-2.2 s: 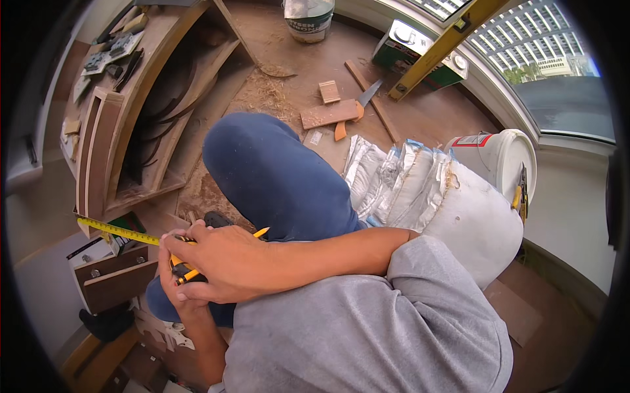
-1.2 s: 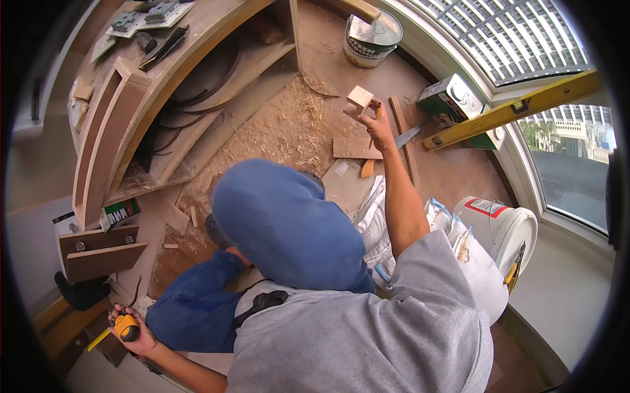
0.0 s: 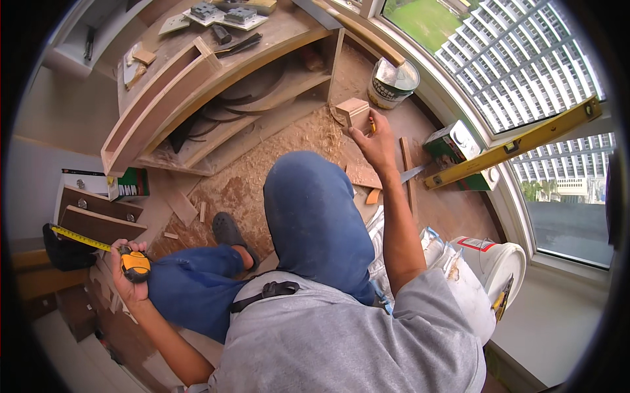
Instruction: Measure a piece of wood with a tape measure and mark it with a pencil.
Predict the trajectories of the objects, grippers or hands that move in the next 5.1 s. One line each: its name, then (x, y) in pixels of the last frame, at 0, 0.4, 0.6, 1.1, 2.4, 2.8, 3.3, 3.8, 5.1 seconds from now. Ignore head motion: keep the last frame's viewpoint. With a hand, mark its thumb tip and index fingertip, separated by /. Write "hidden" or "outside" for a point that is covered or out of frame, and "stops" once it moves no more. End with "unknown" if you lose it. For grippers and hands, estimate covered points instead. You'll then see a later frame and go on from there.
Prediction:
yellow and black tape measure: (135, 266) (129, 275) (125, 277) (141, 272) (229, 261) (195, 258) (152, 288) (161, 280) hidden
yellow pencil: (372, 128) (372, 151) (378, 154) (391, 121) hidden (468, 175) (392, 181) hidden (303, 155)
small wooden block: (352, 115) (367, 148) (375, 153) hidden (379, 153) stops
flat rectangular plywood piece: (364, 177) (364, 177) (364, 177) (364, 177) (364, 177) (364, 177) (366, 177) (364, 179) (235, 151)
left hand: (111, 246)/(123, 240) (106, 257)/(115, 248) (101, 265)/(106, 254) (111, 265)/(116, 251) (214, 242)/(230, 240) (183, 235)/(193, 234) (140, 270)/(147, 266) (147, 261)/(155, 257) (135, 159)/(123, 147)
right hand: (350, 127)/(368, 106) (365, 153)/(374, 146) (374, 157)/(382, 150) (381, 120)/(378, 121) (104, 281)/(100, 264) (460, 169)/(458, 173) (381, 178)/(388, 189) (376, 178)/(380, 168) (273, 154)/(280, 150)

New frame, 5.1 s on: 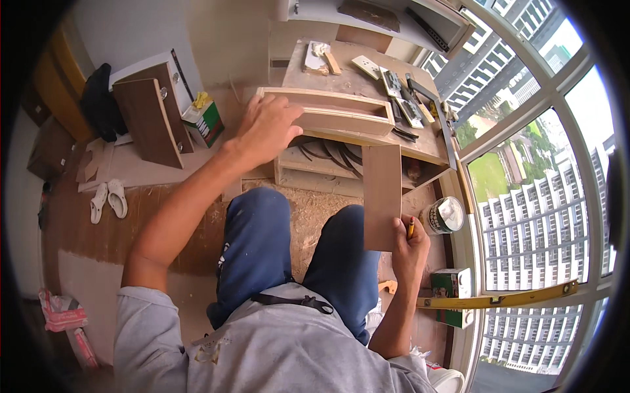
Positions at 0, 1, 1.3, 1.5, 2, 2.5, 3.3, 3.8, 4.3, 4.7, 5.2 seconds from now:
yellow and black tape measure: hidden (229, 236) (248, 274) (288, 299) (271, 310) (296, 298) (290, 299) (293, 301) stops
yellow pencil: (411, 230) (324, 247) (334, 252) (350, 273) (380, 272) (353, 265) (383, 267) (364, 265) (365, 281) stops
flat rectangular plywood piece: (382, 197) (292, 237) (304, 238) stops
left hand: (299, 128)/(298, 111) (246, 203)/(240, 205) (260, 244)/(267, 246) (312, 271)/(299, 266) (302, 287)/(290, 293) (318, 275)/(310, 285) (314, 274)/(307, 284) (314, 277)/(305, 286) stops
right hand: (397, 217)/(396, 217) (317, 245)/(317, 243) (332, 250)/(332, 241) (328, 270)/(328, 262) (365, 262)/(360, 267) (340, 268)/(344, 264) (386, 241)/(370, 249) (358, 260)/(352, 260) (339, 273)/(338, 272) stops

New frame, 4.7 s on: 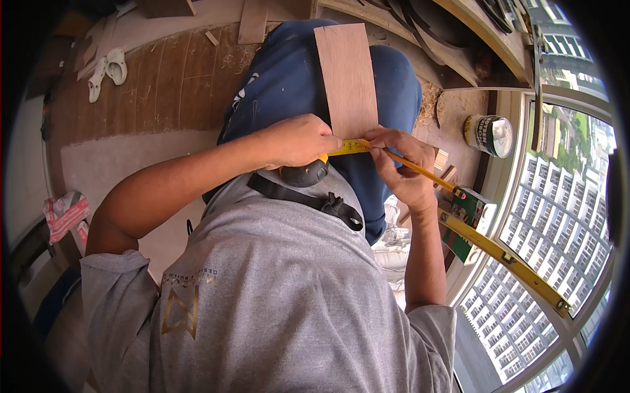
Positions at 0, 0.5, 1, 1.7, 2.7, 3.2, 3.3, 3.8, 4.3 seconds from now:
yellow and black tape measure: (304, 171) (306, 172) (305, 172) (306, 172) (304, 170) (304, 171) (305, 171) (304, 138) (300, 73)
yellow pencil: (413, 167) (411, 170) (409, 172) (409, 173) (407, 169) (422, 176) (438, 166) (423, 171) (413, 162)
left hand: (341, 141)/(322, 152) (340, 141)/(322, 153) (339, 142)/(322, 153) (340, 141)/(322, 152) (340, 141)/(323, 153) (341, 141)/(323, 152) (341, 141)/(323, 152) (340, 102)/(318, 118) (328, 50)/(315, 57)
right hand: (376, 147)/(377, 144) (376, 147)/(376, 144) (374, 150)/(374, 145) (373, 147)/(374, 143) (373, 146)/(374, 140) (387, 141)/(389, 139) (405, 137)/(405, 137) (401, 138)/(399, 138) (389, 129)/(388, 129)

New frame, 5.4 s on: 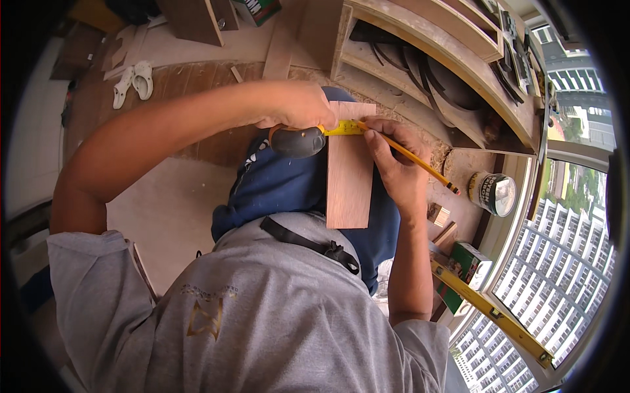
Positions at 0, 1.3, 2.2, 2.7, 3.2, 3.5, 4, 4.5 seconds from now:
yellow and black tape measure: (297, 140) (296, 144) (297, 143) (297, 144) (296, 145) (289, 149) (406, 161) (536, 116)
yellow pencil: (406, 153) hidden (409, 148) (405, 150) (406, 151) (453, 186) (400, 197) (555, 120)
left hand: (330, 124)/(318, 132) (332, 126)/(314, 135) (332, 125)/(315, 133) (331, 125)/(314, 132) (334, 125)/(317, 134) (331, 124)/(308, 136) (411, 99)/(417, 120) (370, 202)/(408, 181)

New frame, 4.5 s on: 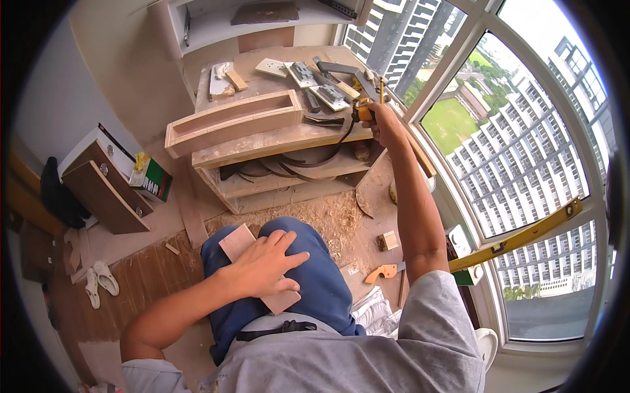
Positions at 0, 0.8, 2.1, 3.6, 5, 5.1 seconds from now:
yellow pencil: (382, 93) hidden (333, 273) (321, 271) (327, 271) (327, 270)
flat rectangular plywood piece: (259, 268) (250, 248) (264, 265) stops
dark metal try square: (360, 77) (388, 109) (245, 280) (255, 277) (249, 278) (249, 278)
left hand: (293, 282)/(305, 250) (229, 234)/(233, 224) (223, 264)/(207, 248) (224, 270)/(199, 233) stops
right hand: (371, 100)/(366, 111) (380, 96)/(386, 95) (322, 288)/(324, 286) (315, 285)/(314, 286) stops

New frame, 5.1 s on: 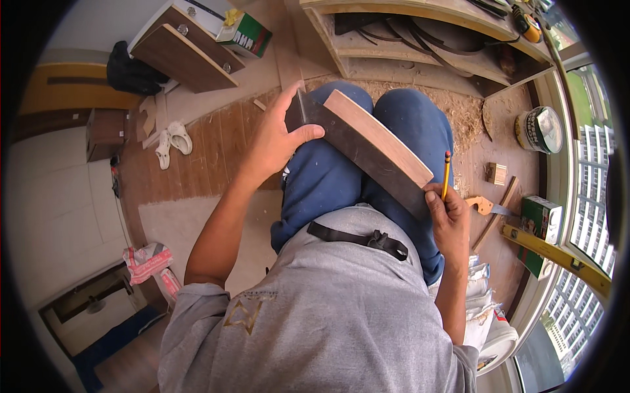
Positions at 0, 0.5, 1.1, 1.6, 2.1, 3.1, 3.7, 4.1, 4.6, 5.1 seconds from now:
yellow pencil: (446, 177) (446, 176) (439, 173) (436, 177) (434, 184) (444, 187) (383, 132) (389, 132) (477, 231) (458, 212)
dark metal try square: (360, 151) (360, 150) (359, 152) (359, 153) (358, 154) (364, 152) (363, 144) (367, 149) (373, 147) (360, 166)
left hand: (325, 130)/(299, 82) (324, 126)/(295, 82) (324, 117)/(300, 97) (366, 165)/(326, 117) (365, 166)/(326, 119) (382, 171)/(334, 119) (385, 167)/(338, 119) (387, 170)/(340, 120) (387, 165)/(339, 114) (352, 197)/(333, 167)
right hand: (429, 189)/(426, 189) (428, 189)/(425, 189) (425, 188)/(422, 188) (423, 191)/(420, 189) (424, 197)/(421, 191) (435, 195)/(432, 190) (365, 124)/(359, 112) (370, 126)/(365, 114) (462, 218)/(460, 210) (436, 201)/(430, 210)

